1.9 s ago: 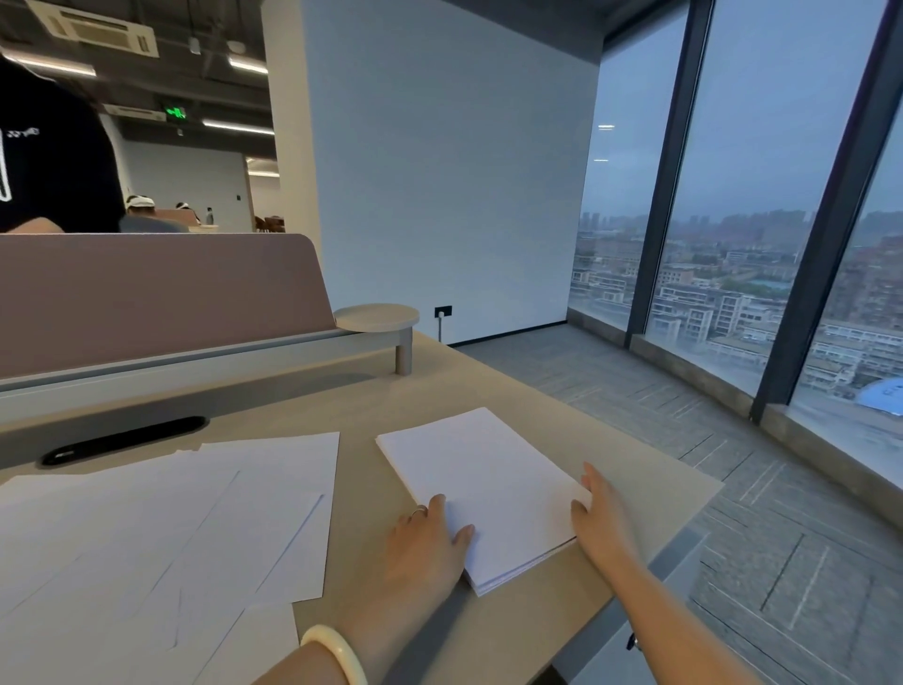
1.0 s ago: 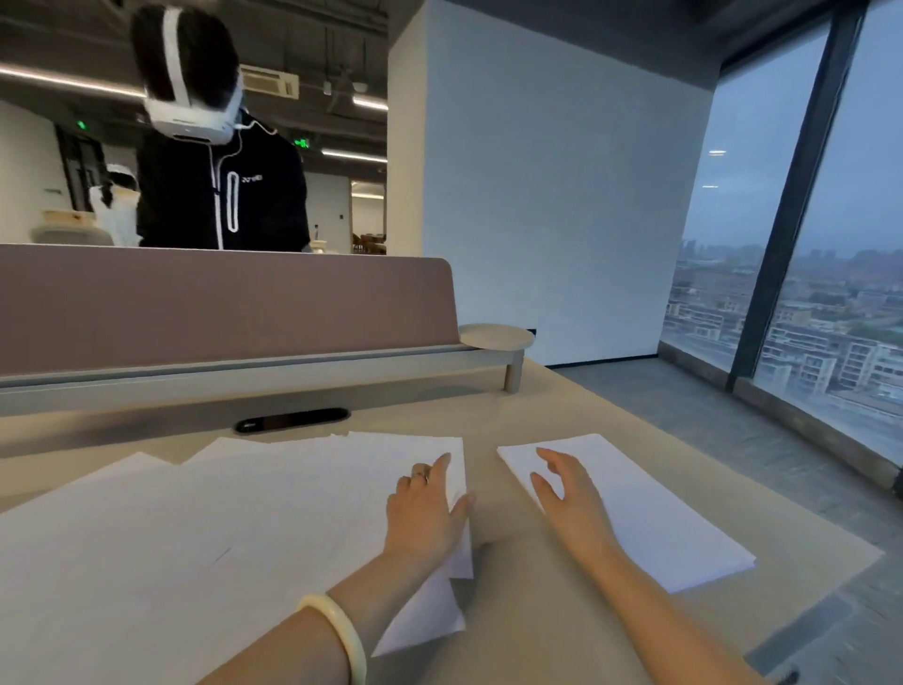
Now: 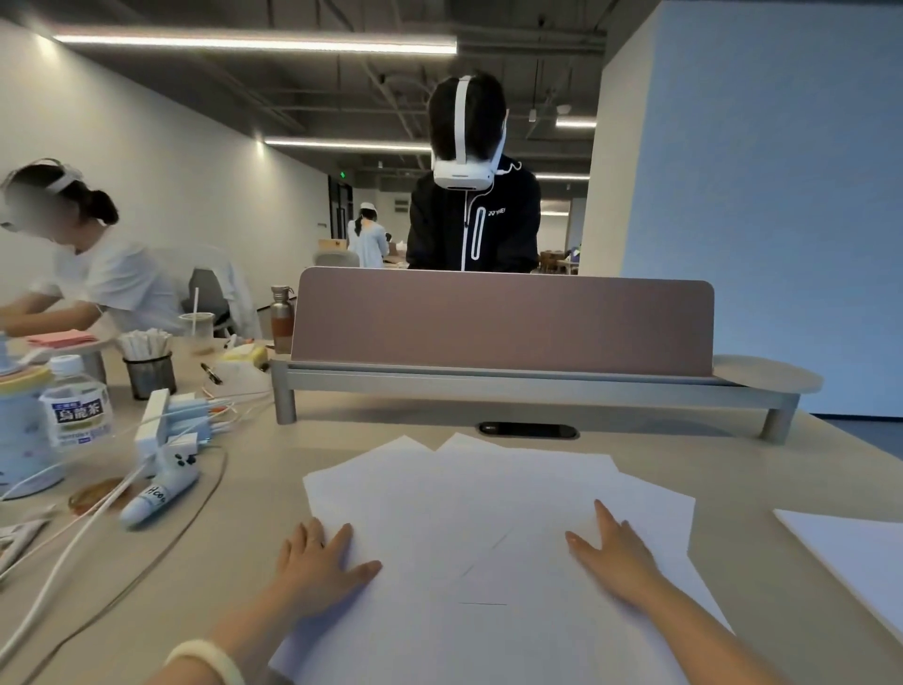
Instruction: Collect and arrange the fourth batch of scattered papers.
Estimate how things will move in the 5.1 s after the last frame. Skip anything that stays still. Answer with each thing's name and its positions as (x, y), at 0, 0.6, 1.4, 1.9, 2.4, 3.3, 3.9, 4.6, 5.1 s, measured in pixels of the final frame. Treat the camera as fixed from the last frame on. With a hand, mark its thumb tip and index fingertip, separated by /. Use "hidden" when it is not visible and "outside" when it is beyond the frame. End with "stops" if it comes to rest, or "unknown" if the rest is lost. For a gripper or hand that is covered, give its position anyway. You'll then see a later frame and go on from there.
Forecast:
bunch of white paper sheets: (473, 530) (478, 526) (474, 495) (486, 439) (504, 444) (482, 481) (489, 527) (508, 525) (518, 542)
left hand: (375, 556)/(344, 521) (393, 485)/(345, 485) (380, 534)/(371, 522) (389, 492)/(372, 480) (424, 474)/(400, 463) (362, 480)/(358, 467) (398, 506)/(352, 478) (459, 524)/(438, 479) (469, 505)/(461, 480)
right hand: (567, 530)/(599, 495) (586, 490)/(597, 498) (572, 529)/(566, 509) (599, 502)/(591, 486) (589, 506)/(591, 482) (646, 501)/(632, 486) (602, 534)/(588, 517) (590, 510)/(580, 518) (579, 535)/(571, 531)

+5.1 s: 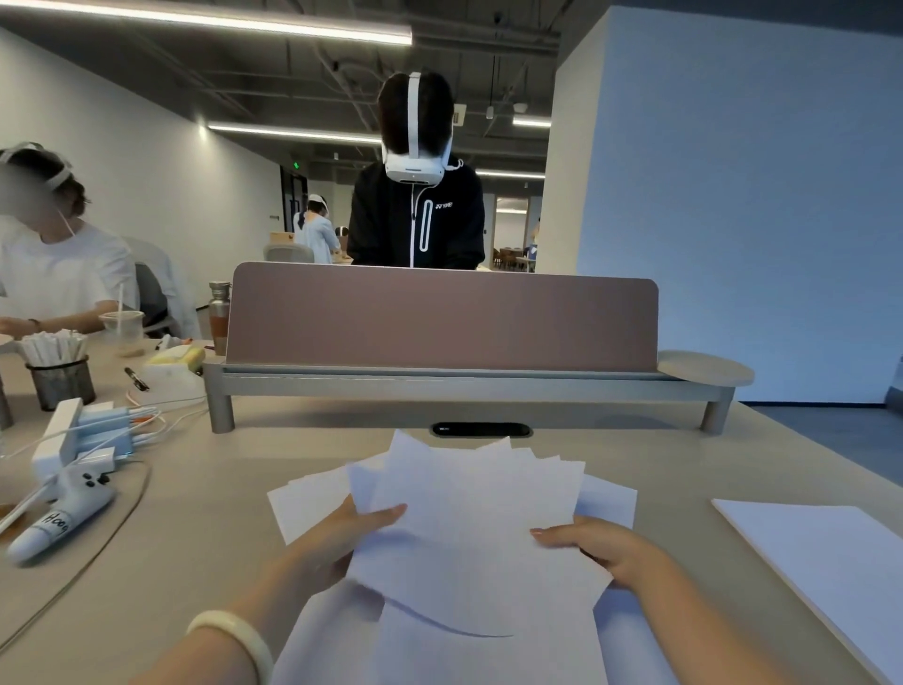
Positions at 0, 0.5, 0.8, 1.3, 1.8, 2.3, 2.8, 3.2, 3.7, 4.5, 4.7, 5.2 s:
bunch of white paper sheets: (473, 544) (479, 542) (519, 513) (563, 439) (511, 451) (494, 409) (476, 427) (461, 455) (452, 462) (445, 433) (445, 447) (445, 439)
left hand: (415, 517)/(408, 489) (405, 518)/(390, 489) (313, 478)/(293, 484) (401, 588)/(387, 511) (352, 447)/(384, 462) (393, 412)/(388, 385) (407, 411)/(394, 366) (391, 453)/(367, 424) (389, 455)/(369, 437) (385, 438)/(391, 428) (386, 463)/(383, 439) (376, 481)/(380, 453)
right hand: (529, 539)/(522, 535) (529, 544)/(524, 532) (571, 516)/(566, 500) (596, 465)/(599, 460) (561, 464)/(561, 454) (535, 468)/(533, 427) (550, 420)/(546, 403) (572, 403)/(552, 400) (509, 460)/(511, 438) (508, 420)/(516, 421) (504, 462)/(508, 445) (502, 478)/(506, 456)

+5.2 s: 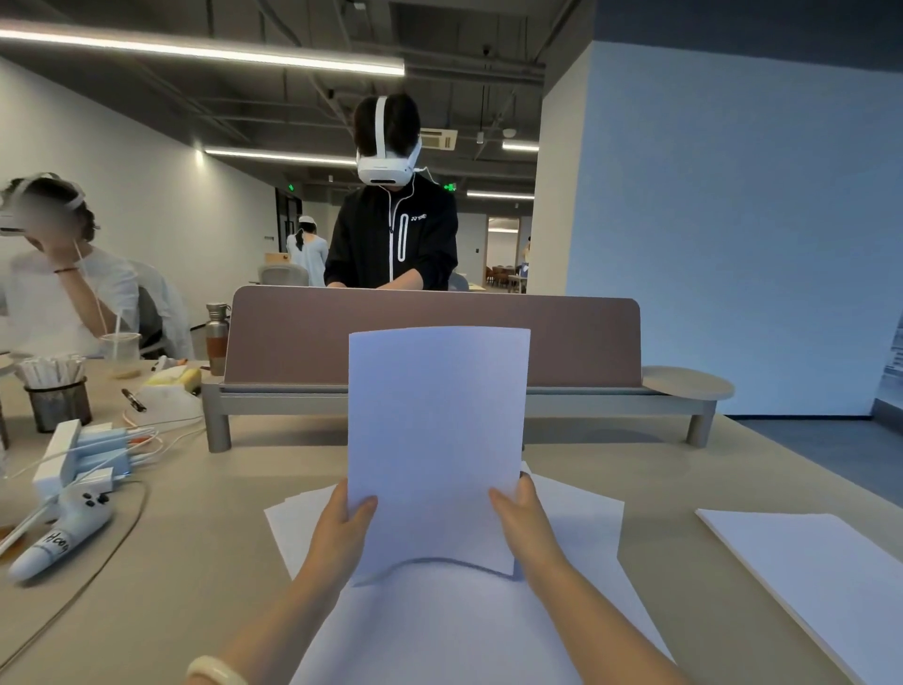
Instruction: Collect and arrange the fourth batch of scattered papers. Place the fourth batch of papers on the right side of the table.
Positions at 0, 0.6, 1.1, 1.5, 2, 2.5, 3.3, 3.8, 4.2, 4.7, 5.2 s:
bunch of white paper sheets: (437, 452) (448, 442) (617, 466) (784, 538) (858, 601) (849, 615) (845, 620) (829, 592) stops
bunch of white paper sheets: hidden hidden (525, 541) (525, 541) (525, 541) (525, 541) (525, 541) (525, 541) (525, 541) (454, 584) (445, 563)
left hand: (372, 494)/(375, 467) (383, 522)/(394, 502) (567, 524)/(584, 516) (772, 591)/(746, 537) (875, 646)/(865, 616) (873, 659)/(854, 626) (888, 665)/(841, 620) (717, 560)/(681, 521) (471, 543)/(439, 510) (395, 662)/(359, 553) (362, 555)/(320, 516)
right hand: (491, 489)/(496, 468) (529, 528)/(519, 518) (754, 549)/(737, 531) outside outside outside outside (881, 602)/outside (597, 576)/(616, 542) (506, 557)/(553, 511) (522, 585)/(537, 520)

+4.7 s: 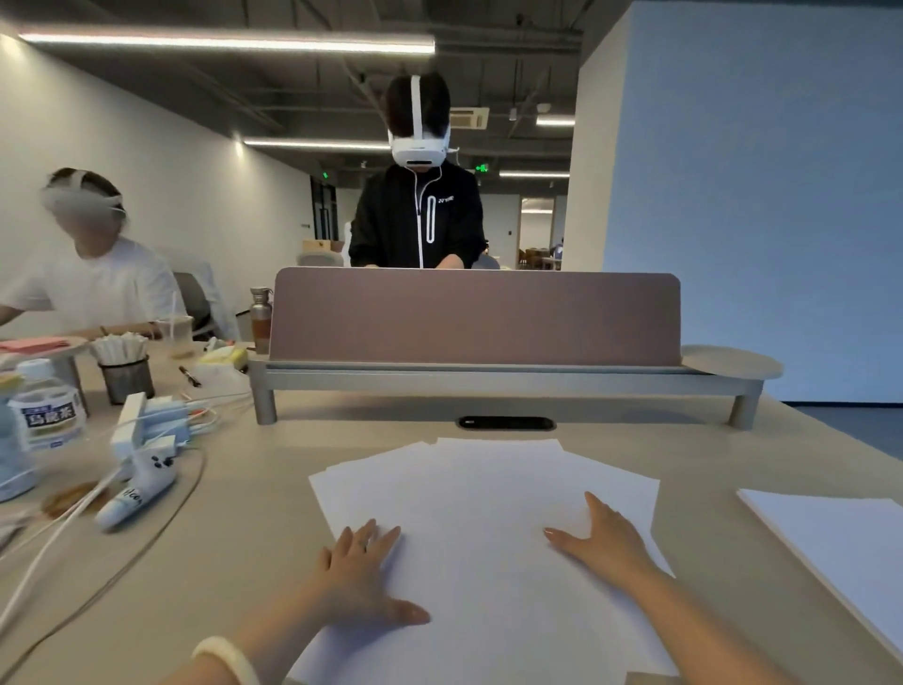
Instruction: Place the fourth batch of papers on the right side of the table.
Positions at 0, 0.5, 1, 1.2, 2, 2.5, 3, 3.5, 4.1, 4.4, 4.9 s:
bunch of white paper sheets: (487, 551) (479, 532) (483, 518) (485, 514) (502, 486) (506, 436) (490, 443) (472, 555) (494, 543) stops
left hand: (432, 616)/(396, 519) (399, 521)/(360, 484) (448, 518)/(419, 482) (449, 516)/(418, 477) (433, 503)/(391, 469) (444, 428)/(428, 406) (423, 464)/(419, 448) (386, 533)/(390, 524) (392, 536)/(388, 525) (385, 542)/(379, 529) (392, 534)/(390, 521)
right hand: (538, 528)/(586, 488) (554, 556)/(569, 495) (534, 505)/(566, 475) (531, 505)/(557, 485) (562, 508)/(569, 501) (569, 419)/(574, 404) (554, 456)/(556, 454) (622, 513)/(638, 503) (616, 536)/(616, 524) (627, 523)/(648, 522) (677, 476)/(682, 495)

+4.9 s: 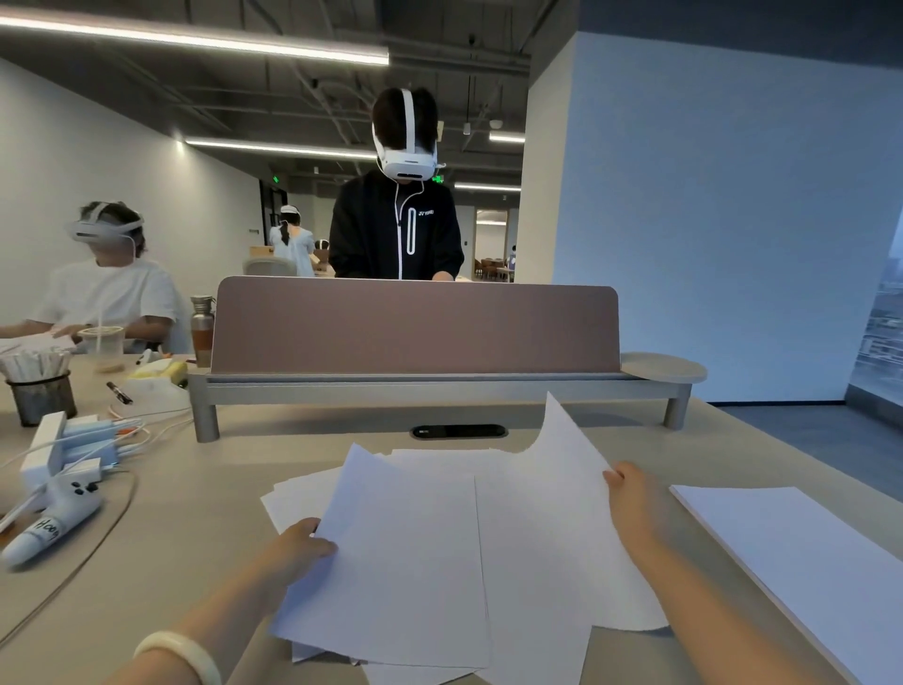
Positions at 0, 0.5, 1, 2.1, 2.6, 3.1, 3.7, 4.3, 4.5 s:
bunch of white paper sheets: (444, 551) (447, 562) (422, 582) (428, 471) (420, 454) (396, 527) (423, 551) (443, 538) (453, 521)
left hand: (341, 548)/(340, 536) (390, 550)/(399, 538) (355, 537)/(380, 535) (376, 490)/(372, 455) (375, 499)/(371, 473) (316, 553)/(319, 545) (345, 564)/(352, 554) (373, 527)/(349, 528) (355, 514)/(316, 510)
right hand: (614, 475)/(617, 492) (472, 494)/(452, 474) (352, 517)/(363, 535) (485, 456)/(524, 448) (471, 482)/(481, 461) (532, 514)/(552, 502) (486, 519)/(502, 531) (510, 539)/(506, 520) (526, 529)/(527, 510)

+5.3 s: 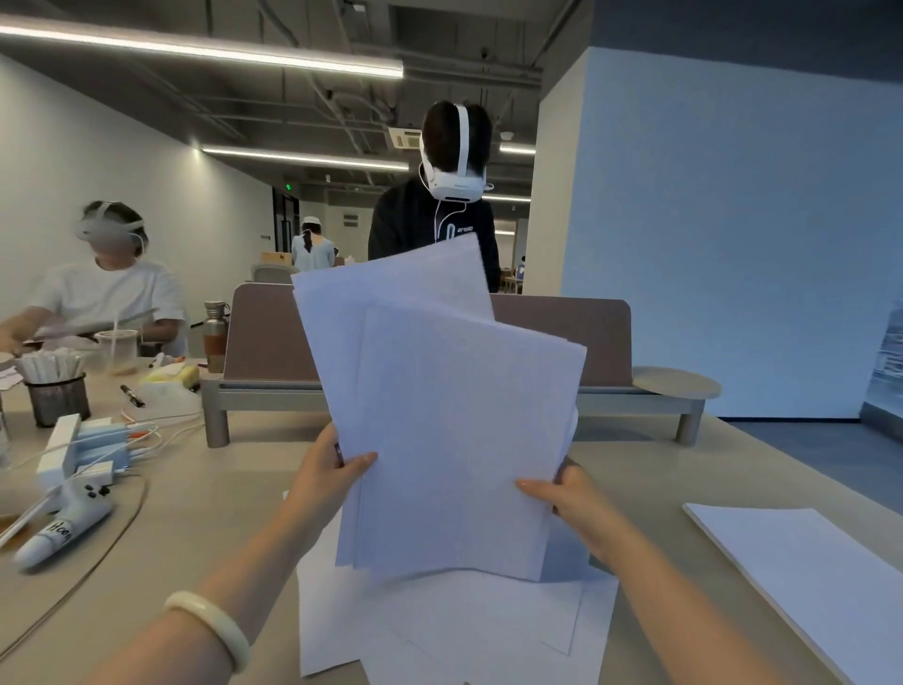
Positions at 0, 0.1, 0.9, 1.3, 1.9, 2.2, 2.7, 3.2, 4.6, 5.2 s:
bunch of white paper sheets: (444, 431) (446, 444) (456, 447) (454, 451) (451, 427) (455, 440) (471, 441) (708, 482) (856, 611) (853, 611)
left hand: (376, 451)/(371, 419) (392, 466)/(373, 431) (401, 494)/(402, 484) (404, 472)/(393, 454) (380, 451)/(380, 442) (385, 479)/(390, 463) (403, 510)/(404, 503) (640, 538)/(651, 543) (871, 653)/(826, 595) (868, 652)/(827, 600)
right hand: (515, 478)/(515, 451) (512, 472)/(516, 444) (503, 461)/(521, 440) (495, 497)/(501, 479) (510, 433)/(515, 437) (513, 469)/(514, 466) (533, 521)/(530, 517) (842, 557)/(830, 539) outside outside

